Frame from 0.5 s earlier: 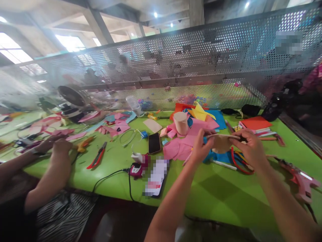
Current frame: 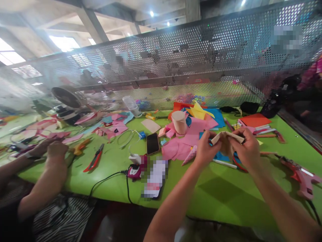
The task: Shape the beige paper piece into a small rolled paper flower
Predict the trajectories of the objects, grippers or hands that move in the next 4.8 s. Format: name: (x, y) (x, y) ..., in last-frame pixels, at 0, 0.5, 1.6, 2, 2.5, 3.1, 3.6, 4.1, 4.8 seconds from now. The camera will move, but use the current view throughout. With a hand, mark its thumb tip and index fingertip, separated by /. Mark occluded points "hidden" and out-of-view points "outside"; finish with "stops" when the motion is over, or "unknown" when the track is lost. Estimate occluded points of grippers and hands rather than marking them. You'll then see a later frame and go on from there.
beige paper piece: (225, 140) (218, 136) (217, 135) (217, 131) (222, 133) (220, 134) (222, 135) (223, 135) (223, 139)
pink paper cone: (190, 156) (190, 156) (190, 156) (190, 156) (190, 156) (190, 156) (190, 156) (190, 156) (195, 149)
left hand: (221, 142)/(217, 139) (226, 139)/(218, 133) (214, 133)/(210, 132) (216, 135)/(213, 132) (225, 140)/(218, 132) (216, 135)/(213, 134) (221, 137)/(218, 134) (216, 134)/(214, 134) (197, 152)/(193, 146)
right hand: (227, 135)/(232, 136) (227, 135)/(231, 128) (229, 141)/(219, 137) (226, 135)/(228, 135) (228, 132)/(232, 133) (225, 137)/(226, 137) (227, 134)/(232, 127) (223, 136)/(224, 132) (219, 141)/(221, 139)

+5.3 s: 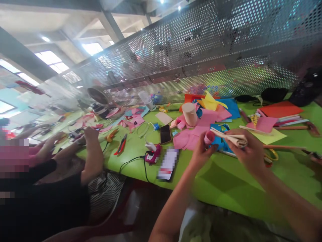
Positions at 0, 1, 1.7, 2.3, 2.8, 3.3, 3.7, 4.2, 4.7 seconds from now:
beige paper piece: (233, 139) (230, 133) (222, 143) (221, 140) (222, 141) (220, 143) (215, 148) (214, 149) (213, 150)
pink paper cone: (209, 138) (200, 140) (210, 145) (212, 146) (210, 145) (211, 148) (212, 150) (208, 148) (208, 149)
left hand: (219, 145)/(211, 134) (207, 143)/(202, 136) (217, 150)/(213, 140) (219, 151)/(215, 143) (222, 150)/(215, 142) unknown
right hand: (227, 139)/(227, 137) (227, 133)/(233, 132) (215, 149)/(215, 149) (216, 145)/(216, 144) (217, 144)/(218, 143) (218, 145)/(219, 136) (216, 148)/(215, 152) (213, 150)/(211, 150) (212, 152)/(207, 149)

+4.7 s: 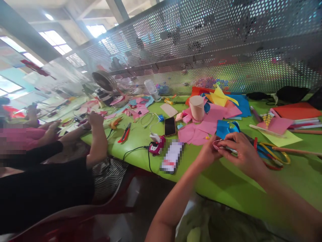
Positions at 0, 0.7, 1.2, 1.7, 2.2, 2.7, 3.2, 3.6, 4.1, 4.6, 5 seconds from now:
beige paper piece: (221, 147) (223, 149) (221, 146) (222, 145) (232, 140) (230, 133) (241, 133) (238, 125) (231, 125) (232, 124) (236, 131)
right hand: (220, 149)/(215, 146) (222, 144)/(223, 145) (220, 145)/(223, 147) (222, 145)/(223, 146) (239, 132)/(241, 132) (238, 133)/(239, 131) (247, 128)/(247, 124) (240, 130)/(245, 125) (235, 133)/(239, 131) (237, 133)/(236, 133) (237, 132)/(246, 119)

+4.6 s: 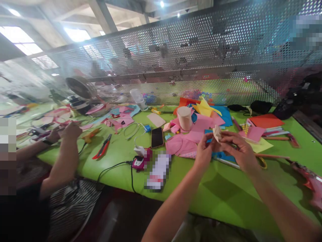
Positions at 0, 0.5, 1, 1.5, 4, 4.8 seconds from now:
beige paper piece: (217, 134) (221, 141) (224, 138) (239, 141) (235, 138) (226, 145)
left hand: (217, 138)/(213, 135) (213, 137)/(213, 135) (198, 131)/(197, 132) (242, 162)/(226, 128) (236, 137)/(237, 137) (234, 142)/(239, 141)
right hand: (222, 143)/(221, 142) (222, 141)/(229, 129) (248, 130)/(248, 128) (251, 129)/(243, 127) (239, 136)/(235, 133) (223, 149)/(220, 132)

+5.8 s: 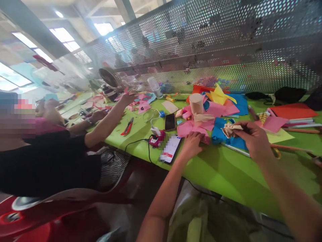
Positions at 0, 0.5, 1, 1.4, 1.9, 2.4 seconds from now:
beige paper piece: (231, 129) (224, 133) (215, 138) (214, 142) stops
pink paper cone: (205, 139) (212, 139) (211, 140) (212, 143) stops
left hand: (203, 147)/(204, 136) (214, 145)/(211, 135) (214, 144)/(212, 136) (215, 147)/(214, 140) (222, 148)/(215, 138) (217, 149)/(214, 137)
right hand: (232, 128)/(233, 127) (228, 137)/(226, 135) (216, 144)/(214, 141) (215, 145)/(214, 146) (222, 137)/(219, 136) (215, 145)/(213, 140)

